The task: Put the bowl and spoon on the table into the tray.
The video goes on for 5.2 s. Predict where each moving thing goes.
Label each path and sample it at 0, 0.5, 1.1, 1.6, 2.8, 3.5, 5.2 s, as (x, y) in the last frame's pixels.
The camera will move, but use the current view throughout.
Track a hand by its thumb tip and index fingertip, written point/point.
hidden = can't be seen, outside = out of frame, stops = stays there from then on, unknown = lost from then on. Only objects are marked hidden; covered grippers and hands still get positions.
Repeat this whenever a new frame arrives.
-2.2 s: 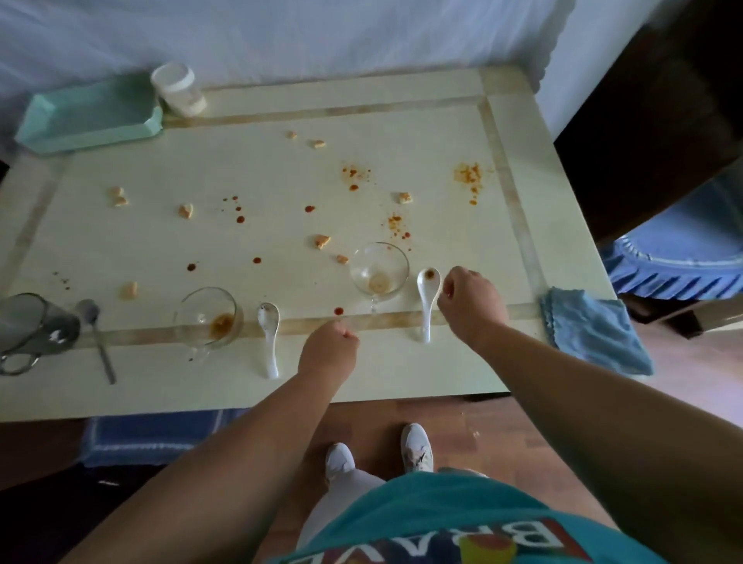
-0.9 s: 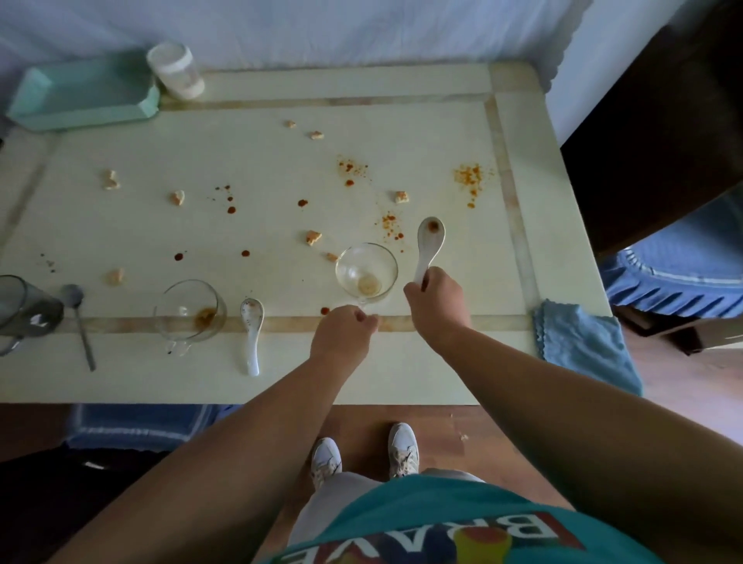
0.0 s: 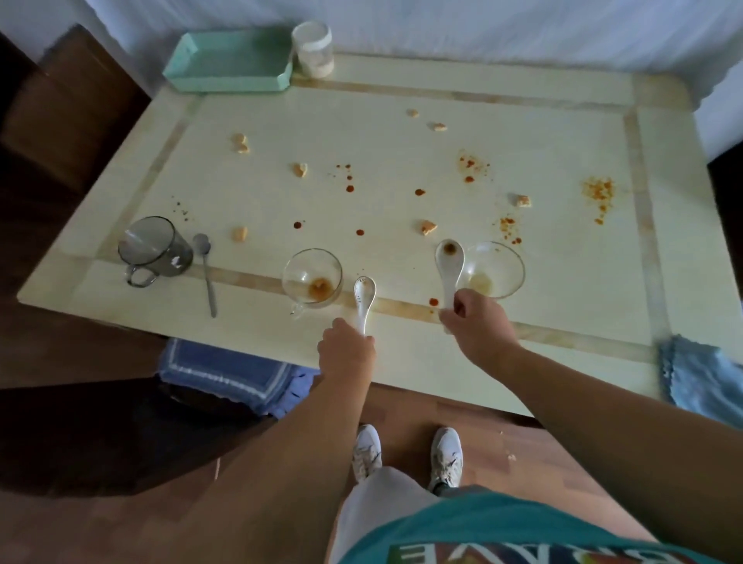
white ceramic spoon with brown stain: (449, 273) (469, 265) (475, 280) (483, 283) (449, 231) (368, 177) (216, 30)
white ceramic spoon: (365, 303) (354, 268) (304, 290) (314, 287) (327, 266) (308, 197) (187, 43)
clear glass bowl with handle: (491, 271) (491, 271) (491, 271) (492, 271) (447, 222) (369, 166) (219, 21)
clear glass cup with brown residue: (313, 277) (313, 277) (313, 277) (312, 277) (328, 253) (305, 189) (185, 33)
left hand: (363, 335)/(345, 333) (358, 300)/(355, 313) (300, 307)/(303, 328) (306, 293)/(311, 317) (311, 272)/(313, 291) (296, 199)/(301, 226) (176, 45)/(187, 59)
right hand: (447, 312)/(456, 323) (447, 295)/(448, 308) (457, 294)/(447, 306) (483, 290)/(471, 308) (446, 242)/(435, 259) (369, 165)/(371, 201) (209, 19)/(216, 36)

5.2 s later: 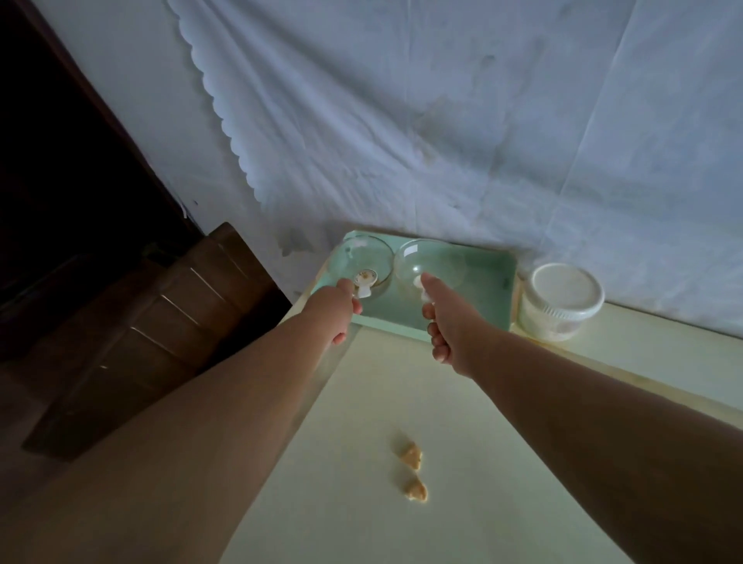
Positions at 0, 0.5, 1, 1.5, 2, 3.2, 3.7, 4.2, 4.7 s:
white ceramic spoon with brown stain: (421, 286) (405, 291) stops
white ceramic spoon: (365, 284) (357, 281) stops
clear glass bowl with handle: (427, 267) (409, 274) stops
right hand: (419, 275)/(427, 308) (404, 270)/(403, 305) (412, 279)/(401, 304) (427, 312)/(437, 345) outside outside outside outside outside

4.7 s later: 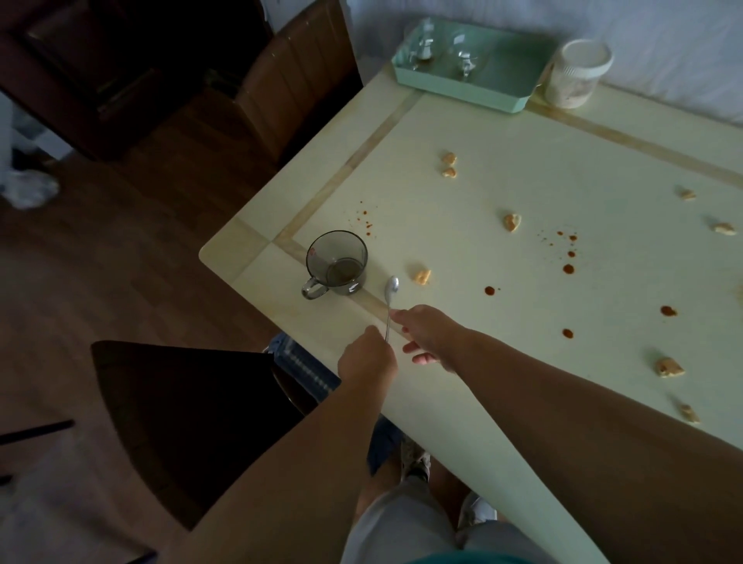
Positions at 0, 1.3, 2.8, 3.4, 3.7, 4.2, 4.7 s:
long metal spoon: (389, 306) (343, 280) (459, 321) (548, 301) (537, 241) (522, 132) (531, 68)
smoky gray glass mug: (338, 263) (338, 263) (447, 299) (534, 276) (521, 221) (511, 121) (521, 55)
left hand: (382, 340)/(379, 340) (348, 287)/(354, 296) (440, 322)/(434, 334) (501, 303)/(501, 283) (492, 243)/(494, 230) (493, 125)/(489, 151) (493, 70)/(489, 82)
right hand: (392, 311)/(399, 323) (355, 284)/(351, 299) (537, 303)/(535, 313) (640, 281)/(622, 295) (625, 210)/(612, 226) (556, 100)/(547, 112) (555, 37)/(550, 46)

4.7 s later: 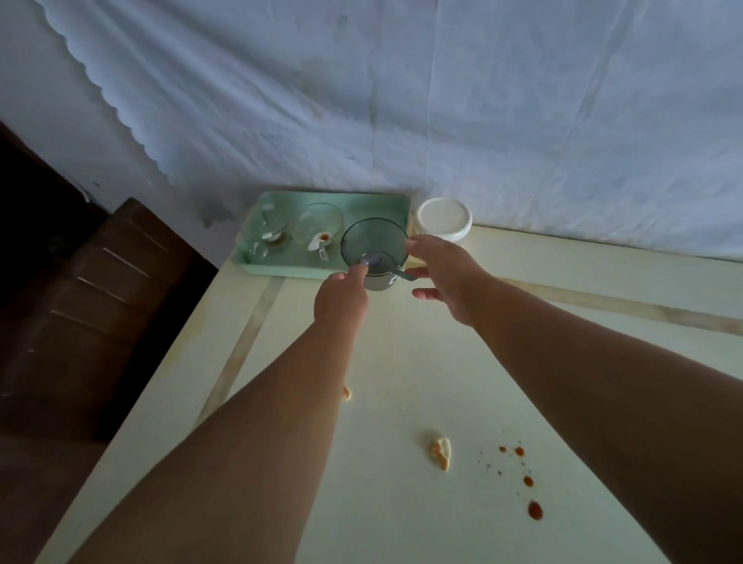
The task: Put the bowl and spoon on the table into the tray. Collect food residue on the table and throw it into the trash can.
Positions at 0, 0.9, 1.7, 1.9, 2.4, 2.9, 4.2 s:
long metal spoon: (391, 269) (387, 251) (388, 258) stops
smoky gray glass mug: (375, 251) (378, 236) stops
left hand: (349, 273)/(351, 277) (362, 258)/(357, 259) (347, 391)/(328, 368) (364, 508)/(342, 473) outside outside (412, 537)/(404, 533)
right hand: (406, 243)/(403, 240) (388, 228)/(386, 236) (430, 329)/(428, 323) (470, 442)/(459, 434) outside outside (426, 510)/(413, 525)

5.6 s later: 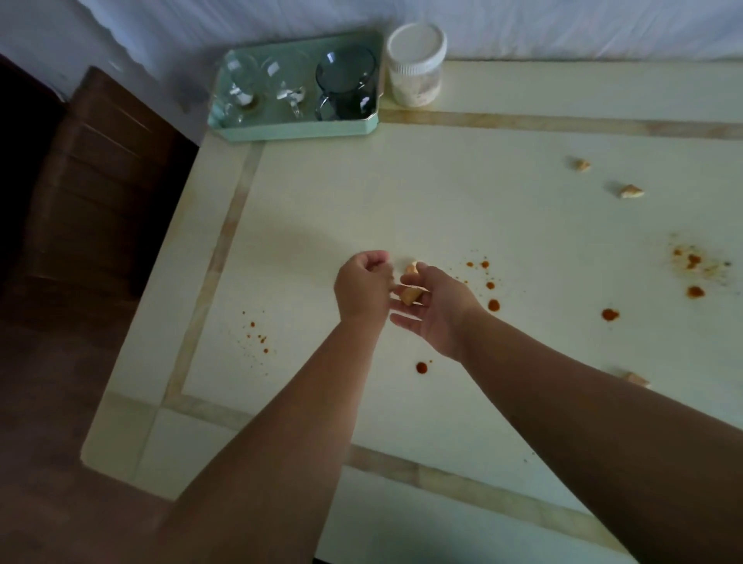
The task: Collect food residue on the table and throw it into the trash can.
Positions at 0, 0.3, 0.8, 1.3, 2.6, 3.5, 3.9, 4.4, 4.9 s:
piece of bread: (410, 295) (437, 306) (495, 321) (520, 347) (550, 418) (602, 462) (660, 482) outside outside
small piece of bread: hidden (441, 325) (503, 348) (531, 378) (573, 483) (632, 534) (682, 544) outside outside
oblong piece of bread: (412, 269) (415, 269) (419, 270) (424, 291) (524, 408) (598, 473) hidden hidden hidden
left hand: (384, 264)/(388, 257) (427, 286)/(453, 274) (417, 282)/(423, 255) (417, 290)/(417, 289) (552, 443)/(551, 416) (568, 550)/(565, 498) (555, 524)/(554, 475) (638, 529)/(634, 486) outside
right hand: (416, 268)/(398, 283) (456, 286)/(432, 291) (507, 311)/(492, 318) (538, 340)/(521, 345) (572, 437)/(559, 450) (616, 506)/(608, 503) (679, 510)/(675, 509) outside outside

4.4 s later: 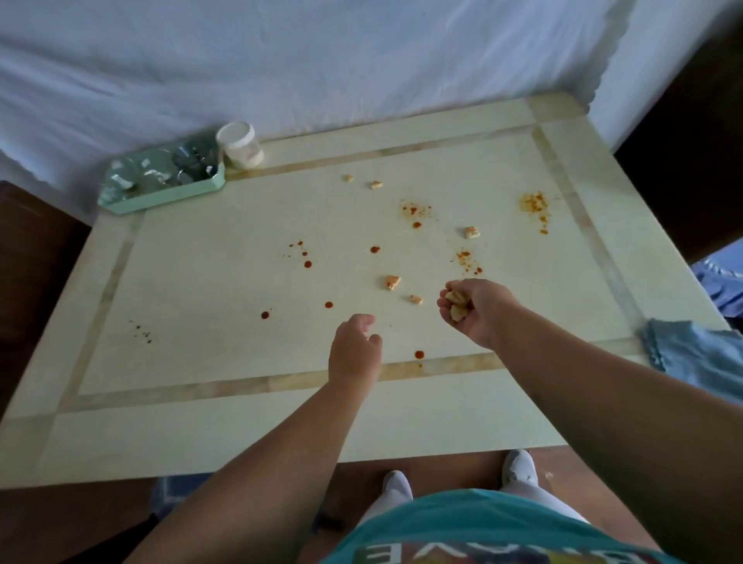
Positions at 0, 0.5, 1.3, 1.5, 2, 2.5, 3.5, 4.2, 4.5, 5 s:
piece of bread: (457, 299) (514, 284) (535, 259) (520, 261) (476, 276) (451, 269) (433, 255) hidden hidden hidden
small piece of bread: (457, 313) (519, 300) (539, 276) (522, 278) (478, 292) (454, 284) (431, 268) hidden hidden hidden
small bread scrap: (416, 300) (416, 300) (422, 304) (423, 305) (427, 307) (434, 268) (424, 263) hidden hidden hidden
crusty chunk of bread: (392, 281) (392, 281) (392, 281) (392, 281) (392, 281) (392, 279) (391, 275) (422, 251) (415, 241) (394, 197)
left hand: (370, 335)/(371, 318) (461, 312)/(449, 297) (450, 304)/(435, 281) (435, 306)/(426, 283) (419, 307)/(424, 295) (439, 262)/(433, 263) (394, 270)/(389, 270) (386, 222)/(389, 224) (383, 209)/(383, 212) (369, 175)/(349, 161)
right hand: (449, 291)/(444, 291) (507, 279)/(501, 279) (530, 252)/(521, 257) (513, 254)/(504, 259) (472, 268)/(463, 274) (442, 259)/(437, 267) (424, 247)/(419, 253) (413, 234)/(410, 235) (405, 225)/(402, 227) (390, 183)/(382, 184)

